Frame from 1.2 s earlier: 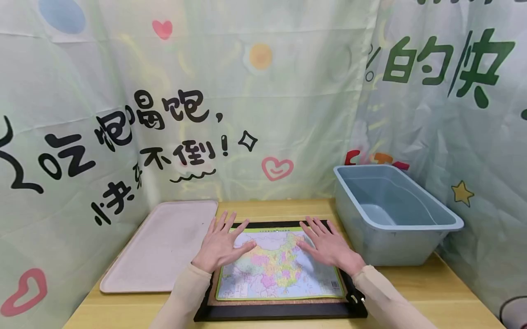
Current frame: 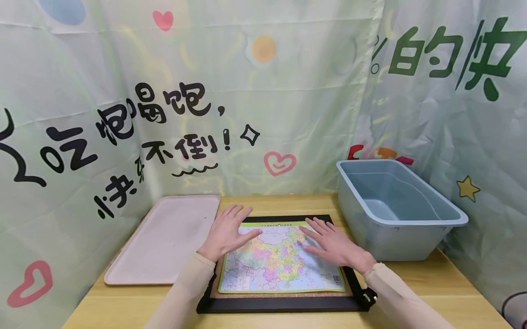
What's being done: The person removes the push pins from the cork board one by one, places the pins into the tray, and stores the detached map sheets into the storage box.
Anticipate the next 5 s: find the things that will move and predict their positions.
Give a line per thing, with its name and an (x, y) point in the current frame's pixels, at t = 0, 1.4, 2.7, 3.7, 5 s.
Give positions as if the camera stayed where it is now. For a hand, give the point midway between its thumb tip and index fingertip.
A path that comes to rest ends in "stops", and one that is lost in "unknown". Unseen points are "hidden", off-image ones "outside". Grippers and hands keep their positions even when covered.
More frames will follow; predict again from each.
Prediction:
left hand: (260, 221) (263, 221) (281, 221) (283, 226) (283, 226)
right hand: (307, 239) (322, 282) stops

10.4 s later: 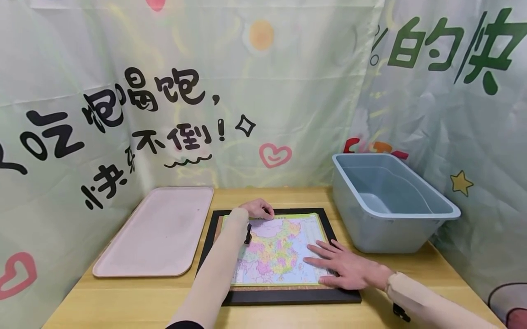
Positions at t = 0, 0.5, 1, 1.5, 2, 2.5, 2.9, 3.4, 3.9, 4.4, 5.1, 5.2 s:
small push pin: (273, 217) (273, 217) (273, 217) (269, 213) (259, 212) (248, 210) (233, 206) (211, 210) (195, 222) (195, 222) hidden hidden
left hand: (277, 219) (277, 218) (277, 218) (274, 215) (263, 213) (254, 210) (238, 205) (214, 210) (197, 223) (198, 224) (199, 221) (201, 219)

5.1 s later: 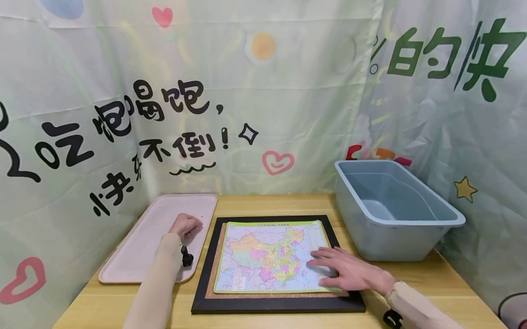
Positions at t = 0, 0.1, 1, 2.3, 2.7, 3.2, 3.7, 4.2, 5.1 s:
green-bordered map sheet: (277, 255) (277, 255) (277, 255) (277, 256) (274, 255) (270, 248) (267, 233) (272, 197) (300, 185)
left hand: (203, 227) (204, 226) (225, 231) (230, 235) (231, 232) (230, 223) (226, 216) (229, 202) (253, 189)
right hand: (318, 274) (318, 271) (333, 234) (366, 214) (378, 212) (385, 215) (388, 219) (392, 222) (394, 224)

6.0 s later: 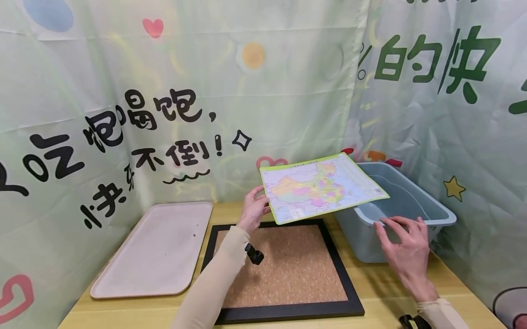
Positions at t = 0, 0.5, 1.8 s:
green-bordered map sheet: (317, 188) (330, 187) (336, 189)
left hand: (272, 193) (283, 184) (323, 173)

